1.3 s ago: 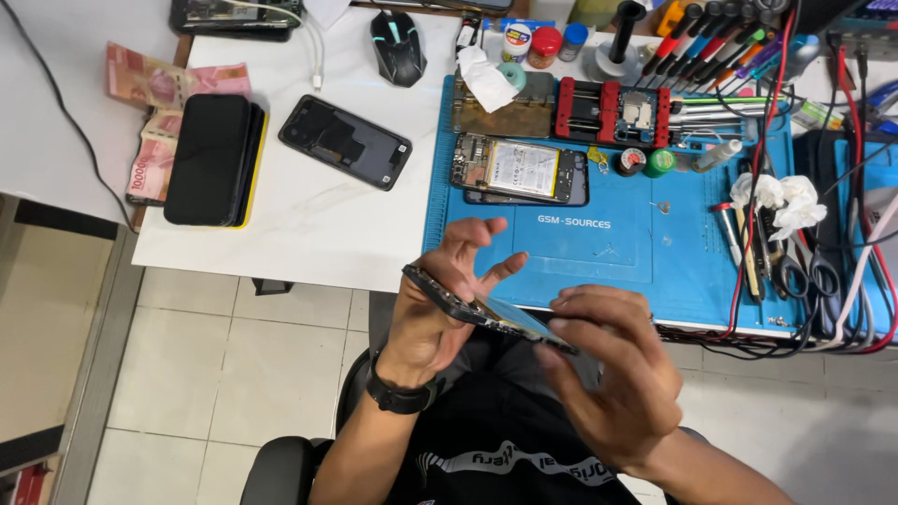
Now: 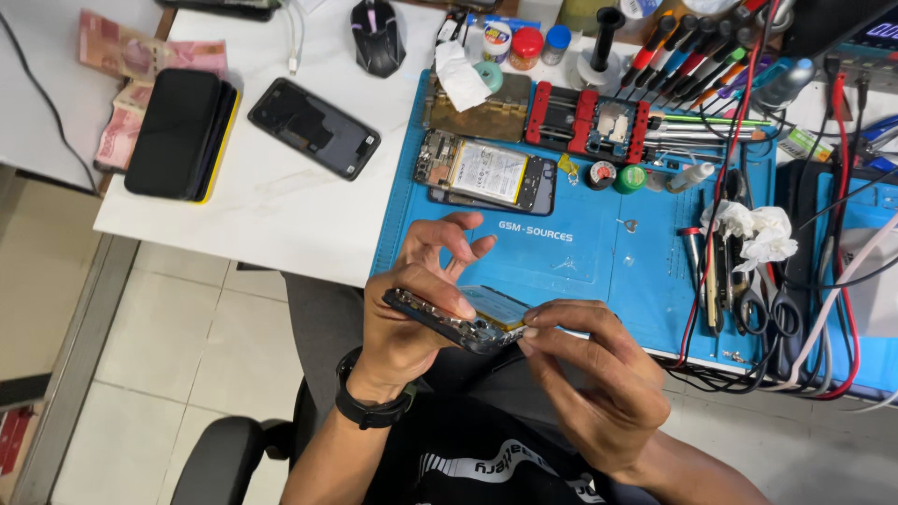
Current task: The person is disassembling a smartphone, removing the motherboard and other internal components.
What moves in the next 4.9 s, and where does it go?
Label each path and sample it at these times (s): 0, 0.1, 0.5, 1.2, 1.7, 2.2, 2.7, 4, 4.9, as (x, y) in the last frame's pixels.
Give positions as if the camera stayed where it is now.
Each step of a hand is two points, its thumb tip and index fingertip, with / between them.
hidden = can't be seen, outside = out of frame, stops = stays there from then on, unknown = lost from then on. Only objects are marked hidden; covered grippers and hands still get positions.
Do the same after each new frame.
opened black smartphone with exposed battery: (460, 317) (457, 325) (455, 207) (427, 217) (417, 216) (441, 221) (438, 217) (432, 217) (424, 202)
left hand: (468, 327)/(459, 316) (466, 339)/(457, 325) (489, 278)/(480, 233) (432, 239)/(418, 212) (424, 232)/(415, 212) (451, 234)/(446, 214) (448, 231)/(440, 212) (444, 233)/(436, 211) (437, 213)/(430, 193)
right hand: (527, 344)/(533, 335) (528, 349)/(531, 340) (562, 279)/(584, 294) (489, 273)/(499, 264) (480, 264)/(490, 254) (498, 270)/(509, 260) (495, 265)/(505, 255) (491, 266)/(501, 256) (480, 248)/(488, 237)

